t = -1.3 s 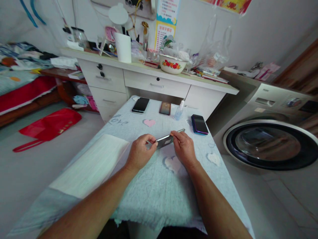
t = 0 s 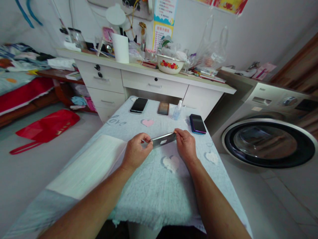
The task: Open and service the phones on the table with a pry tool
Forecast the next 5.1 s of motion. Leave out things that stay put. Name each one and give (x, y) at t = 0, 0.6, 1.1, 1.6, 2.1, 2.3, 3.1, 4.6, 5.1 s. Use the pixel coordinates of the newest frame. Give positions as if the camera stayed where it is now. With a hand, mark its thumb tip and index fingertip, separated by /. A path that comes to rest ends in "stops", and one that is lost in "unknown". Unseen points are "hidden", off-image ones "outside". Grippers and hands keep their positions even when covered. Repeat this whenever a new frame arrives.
right hand: (178, 134)/(174, 130) (179, 133)/(175, 130) (175, 134)/(170, 131) (177, 133)/(174, 130) (178, 132)/(175, 129) (179, 132)/(176, 129) (178, 132)/(176, 129) (174, 135)/(169, 131) (171, 137)/(166, 132)

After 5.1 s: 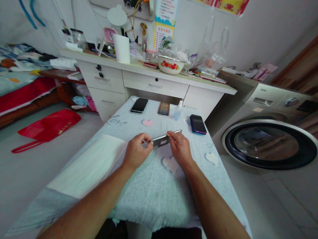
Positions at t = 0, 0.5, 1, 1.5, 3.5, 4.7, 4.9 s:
silver smartphone: (162, 140) (163, 140) (164, 140) (170, 138) (167, 138) stops
left hand: (150, 142)/(151, 142) (151, 143)/(151, 143) (157, 145)/(159, 139) (167, 138)/(169, 137) (159, 137)/(161, 136) stops
right hand: (171, 137)/(166, 133) (179, 133)/(175, 130) stops

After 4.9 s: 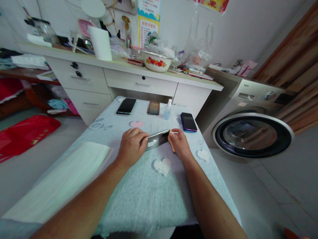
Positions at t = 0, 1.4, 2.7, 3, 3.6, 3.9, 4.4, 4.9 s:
right hand: (169, 133)/(170, 131) (170, 133)/(168, 133) (170, 135)/(167, 136) (170, 132)/(168, 132) (170, 137)/(167, 141) (170, 139)/(168, 144) (170, 134)/(166, 135) (169, 133)/(167, 133)

